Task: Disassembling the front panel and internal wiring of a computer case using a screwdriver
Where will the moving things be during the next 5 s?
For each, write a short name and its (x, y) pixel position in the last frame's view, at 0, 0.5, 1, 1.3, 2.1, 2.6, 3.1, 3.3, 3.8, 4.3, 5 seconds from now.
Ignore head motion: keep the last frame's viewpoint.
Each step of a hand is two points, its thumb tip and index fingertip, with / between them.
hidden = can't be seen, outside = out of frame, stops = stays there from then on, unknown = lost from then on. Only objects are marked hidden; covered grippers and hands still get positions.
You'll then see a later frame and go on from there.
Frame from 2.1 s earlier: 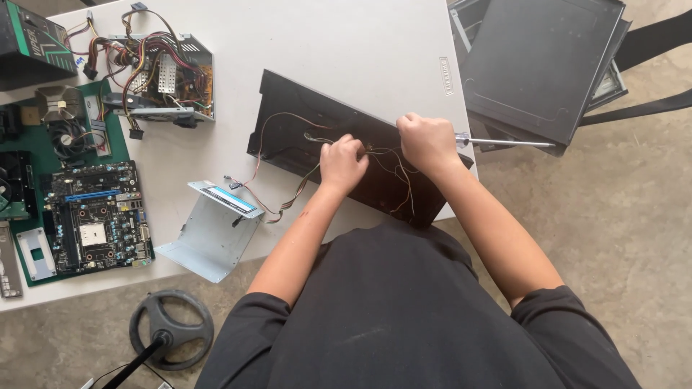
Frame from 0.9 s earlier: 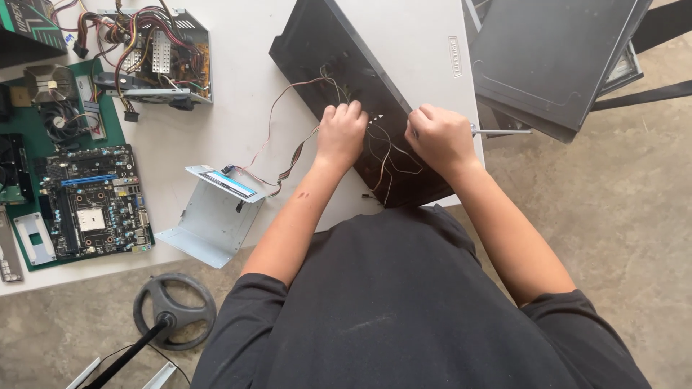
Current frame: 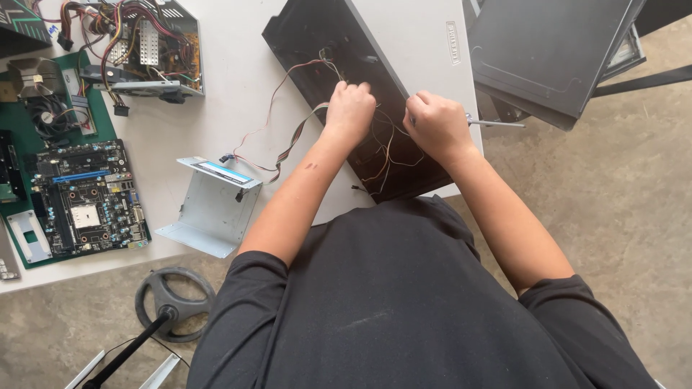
long screwdriver with translucent handle: (474, 122) (463, 147) (458, 172) (462, 173) (456, 147) (452, 131) (453, 111) (449, 106) (459, 132) (489, 154) (459, 140)
left hand: (358, 110)/(366, 105) (354, 98)/(358, 100) (365, 104)/(368, 109) (366, 104)/(370, 107) (351, 94)/(352, 101) (345, 121)/(340, 107) (344, 112)/(339, 114) (343, 111)/(339, 113) (328, 114)/(311, 108) (367, 102)/(368, 111) (359, 104)/(358, 114)
right hand: (415, 109)/(417, 115) (408, 116)/(412, 118) (407, 135)/(411, 137) (406, 134)/(415, 123) (412, 116)/(416, 107) (391, 97)/(379, 80) (384, 101)/(382, 106) (387, 100)/(382, 107) (379, 108)/(374, 110) (387, 104)/(379, 101) (401, 106)/(408, 110)

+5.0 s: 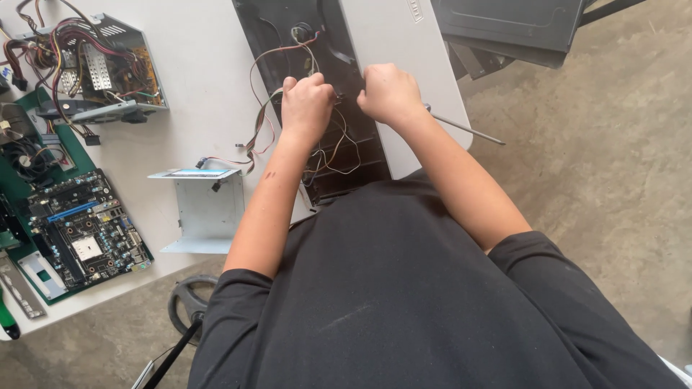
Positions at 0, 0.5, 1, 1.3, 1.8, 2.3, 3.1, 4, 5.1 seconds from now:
long screwdriver with translucent handle: (435, 116) (433, 112) (433, 131) (430, 136) (429, 134) (429, 134) (425, 139) stops
left hand: (324, 96)/(326, 107) (334, 96)/(328, 106) (336, 99)/(335, 103) (338, 104)/(336, 108) (328, 99)/(322, 104) (346, 77)/(332, 104) (345, 86)/(349, 87) (341, 93)/(342, 97) (338, 95)/(346, 86)
right hand: (368, 91)/(375, 94) (373, 92)/(373, 93) (371, 126)/(344, 102) (368, 130)/(344, 104) (372, 128)/(343, 98) (373, 132)/(337, 107) (369, 146)/(338, 107) (371, 144)/(337, 102) (368, 142)/(335, 101)

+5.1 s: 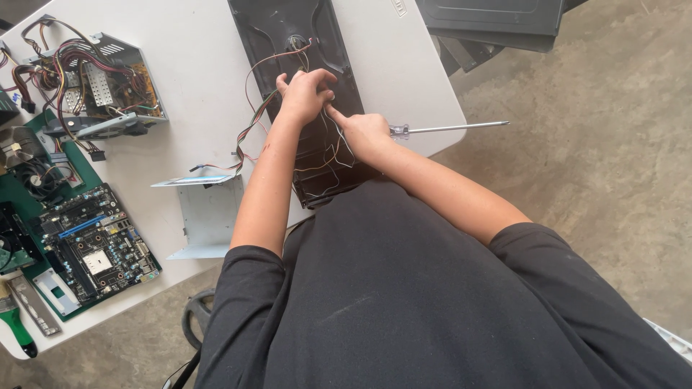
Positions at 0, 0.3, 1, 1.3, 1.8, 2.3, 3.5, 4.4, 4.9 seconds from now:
long screwdriver with translucent handle: (416, 131) (416, 130) (417, 136) (406, 79) (346, 90) (331, 93) (308, 87) (317, 87) (339, 74)
bundle of thin front panel wires: (323, 110) (323, 110) (326, 111) (326, 113) (325, 108) (324, 108) (313, 150) stops
left hand: (329, 94)/(336, 86) (330, 95)/(331, 96) (328, 99)/(332, 95) (328, 102)/(330, 102) (330, 106)/(331, 102) (330, 106)/(332, 102) (334, 107)/(330, 79) (351, 105)/(302, 22) (357, 85)/(342, 56)
right hand: (363, 138)/(327, 102) (362, 137)/(327, 103) (352, 125)/(333, 107) (410, 20)/(394, 19) (363, 50)/(359, 53) (329, 56)/(320, 59) (293, 91)/(322, 73) (351, 113)/(305, 113) (321, 70)/(333, 24)

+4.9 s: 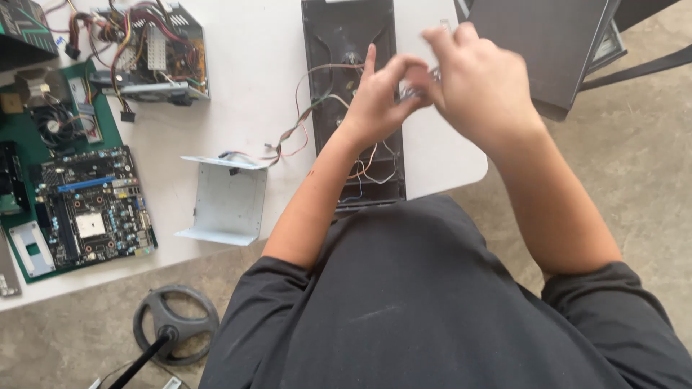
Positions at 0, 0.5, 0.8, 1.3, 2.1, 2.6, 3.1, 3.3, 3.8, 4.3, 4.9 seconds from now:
long screwdriver with translucent handle: (419, 84) (410, 91) (392, 93) (388, 94) (393, 84) (375, 88) (399, 85) (411, 59) (369, 108) (366, 119) (355, 136)
bundle of thin front panel wires: (370, 151) (370, 151) (370, 151) (370, 151) (370, 151) (370, 151) (361, 120) (360, 120) stops
left hand: (429, 98)/(424, 70) (437, 109)/(424, 63) (405, 102)/(408, 84) (391, 107)/(399, 67) (399, 97)/(396, 67) (378, 84)/(377, 61) (334, 121)/(339, 114) (341, 133)/(339, 122) stops
right hand: (409, 75)/(430, 39) (423, 59)/(425, 65) (401, 116)/(398, 73) (374, 103)/(404, 43) (421, 99)/(401, 70) (373, 76)/(396, 63) (397, 66)/(404, 56) (427, 27)/(442, 21) (371, 97)/(383, 90) (364, 117)/(377, 107) (356, 150)/(360, 140)

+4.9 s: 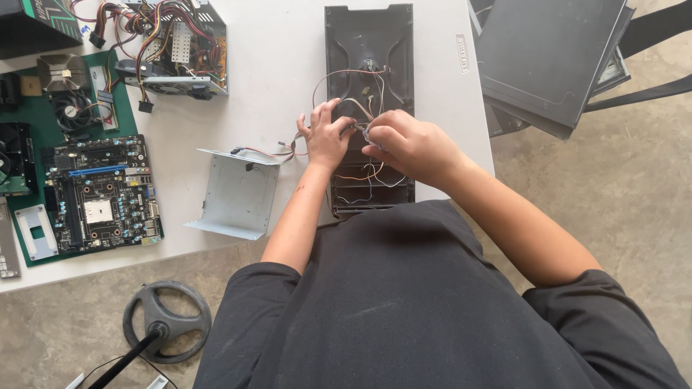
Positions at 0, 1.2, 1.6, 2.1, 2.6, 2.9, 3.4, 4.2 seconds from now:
long screwdriver with translucent handle: (369, 133) (354, 113) (348, 104) (343, 98) (352, 100) (349, 102) (347, 106) (182, 192)
bundle of thin front panel wires: (365, 121) (366, 141) stops
left hand: (354, 130)/(352, 123) (360, 98)/(364, 85) (382, 118)/(371, 77) (354, 113)/(349, 97) (350, 108)/(349, 95) (353, 109)/(360, 90) (360, 114)/(351, 90) (196, 194)/(170, 180)
right hand: (369, 147)/(374, 137) (354, 100)/(380, 87) (366, 105)/(355, 97) (383, 110)/(346, 110) (339, 101)/(368, 94) (377, 106)/(354, 105) (377, 91)/(367, 111) (406, 160)/(416, 133)

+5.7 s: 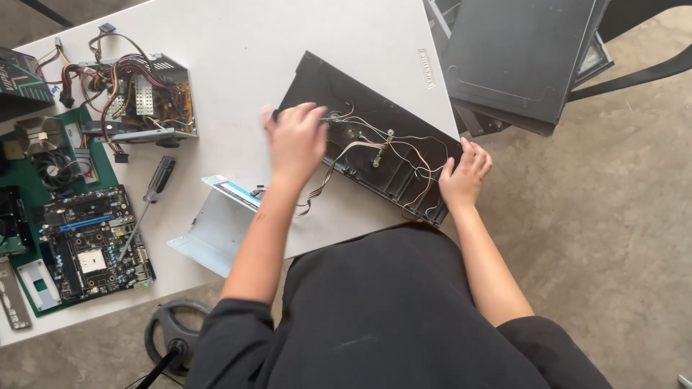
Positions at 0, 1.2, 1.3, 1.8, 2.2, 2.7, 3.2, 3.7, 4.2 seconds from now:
left hand: (323, 126)/(324, 109) (340, 133)/(341, 138) (338, 134)/(341, 137) (340, 135)/(343, 138) (333, 145)/(338, 143) (336, 148)/(347, 134) (334, 150)/(348, 139) (348, 218)/(357, 209) (287, 145)/(291, 146)
right hand: (452, 161)/(462, 139) (453, 159)/(461, 133) (453, 159)/(461, 133) (451, 159)/(460, 132) (451, 158)/(458, 132) (454, 158)/(460, 131) (453, 158)/(459, 132) (436, 201)/(425, 194) (415, 148)/(410, 149)

